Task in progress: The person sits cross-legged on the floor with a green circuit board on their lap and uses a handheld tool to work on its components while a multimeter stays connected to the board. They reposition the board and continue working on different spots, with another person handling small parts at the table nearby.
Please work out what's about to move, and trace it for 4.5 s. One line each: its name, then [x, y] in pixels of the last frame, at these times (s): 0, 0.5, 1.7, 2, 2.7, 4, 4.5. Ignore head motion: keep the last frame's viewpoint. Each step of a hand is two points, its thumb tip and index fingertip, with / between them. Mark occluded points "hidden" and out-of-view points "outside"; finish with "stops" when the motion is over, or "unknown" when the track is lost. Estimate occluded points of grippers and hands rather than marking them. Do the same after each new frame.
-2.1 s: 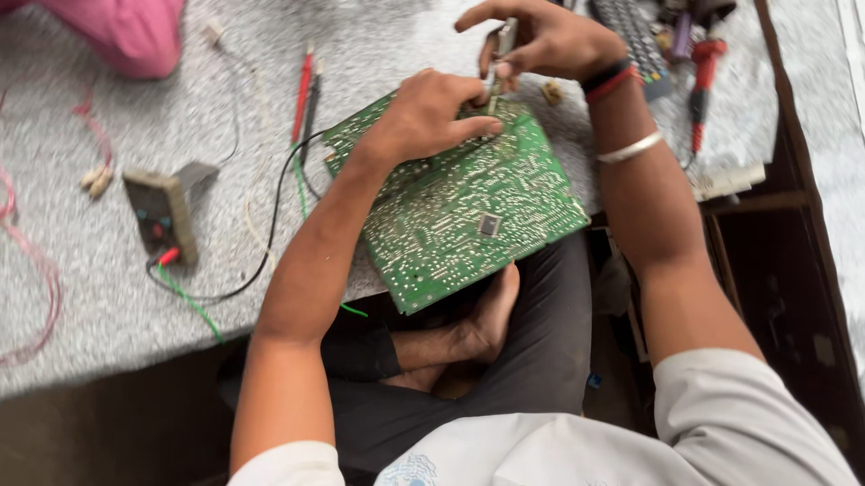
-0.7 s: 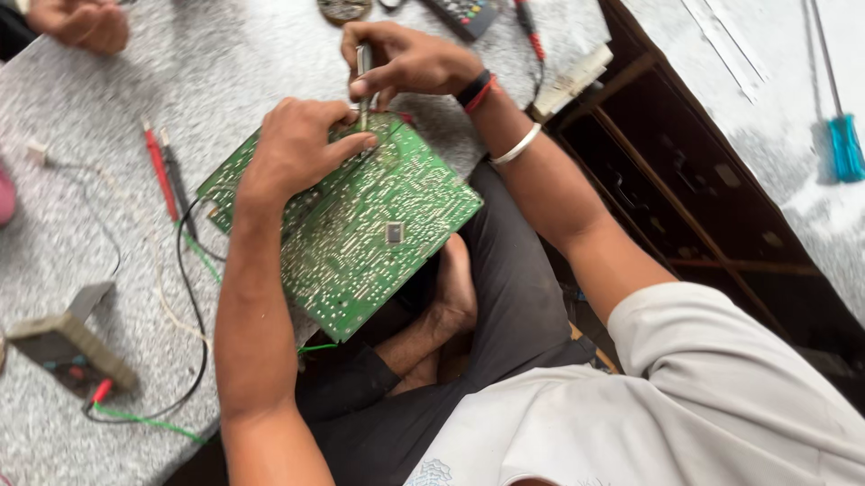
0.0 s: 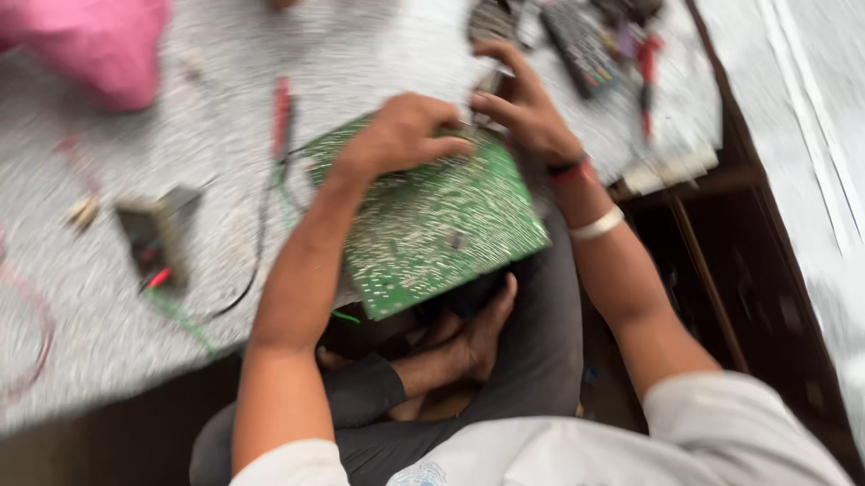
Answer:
green circuit board: [427, 211] [438, 192] [444, 202] [433, 211] [423, 207] [399, 213] [398, 216]
metal tweezers: [487, 92] [494, 89] [493, 90] [488, 90] [441, 74] [430, 87] [435, 92]
left hand: [468, 152]/[454, 129] [480, 145]/[458, 127] [482, 147]/[468, 125] [474, 151]/[459, 130] [444, 136]/[425, 123] [425, 148]/[396, 139] [425, 149]/[401, 136]
right hand: [473, 104]/[476, 54] [481, 86]/[498, 64] [482, 122]/[483, 109] [472, 128]/[476, 118] [438, 109]/[439, 102] [410, 81]/[405, 87] [427, 90]/[414, 97]

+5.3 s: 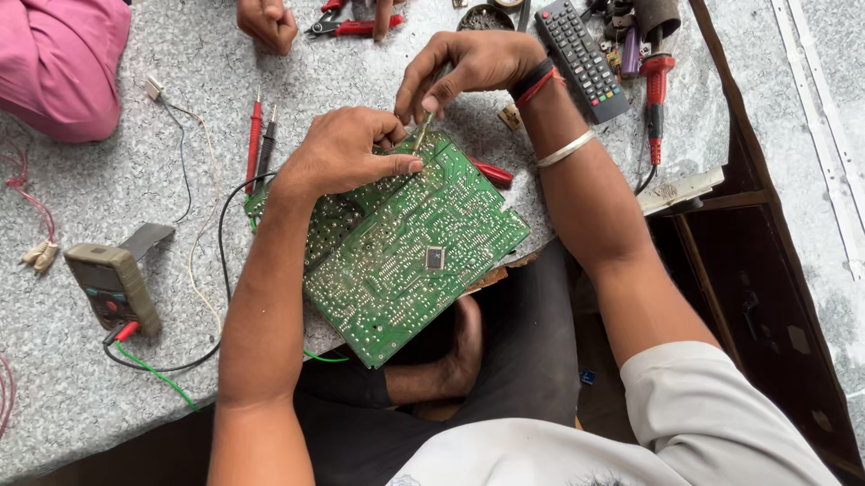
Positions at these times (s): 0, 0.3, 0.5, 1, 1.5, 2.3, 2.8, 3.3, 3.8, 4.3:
green circuit board: [392, 240] [394, 239] [397, 236] [398, 231] [394, 229] [395, 230] [394, 231] [397, 225] [403, 228] [406, 225]
left hand: [419, 173]/[386, 158] [418, 168]/[388, 154] [419, 166]/[388, 152] [422, 166]/[391, 151] [420, 168]/[390, 148] [417, 162]/[389, 147] [416, 161]/[394, 143] stops
right hand: [426, 110]/[401, 111] [434, 80]/[403, 90] [431, 77]/[405, 88] [431, 91]/[421, 96] [427, 95]/[421, 101] [433, 102]/[425, 102] [436, 103]/[429, 102] [443, 113]/[430, 101] [440, 109]/[429, 101] [433, 86]/[425, 87]

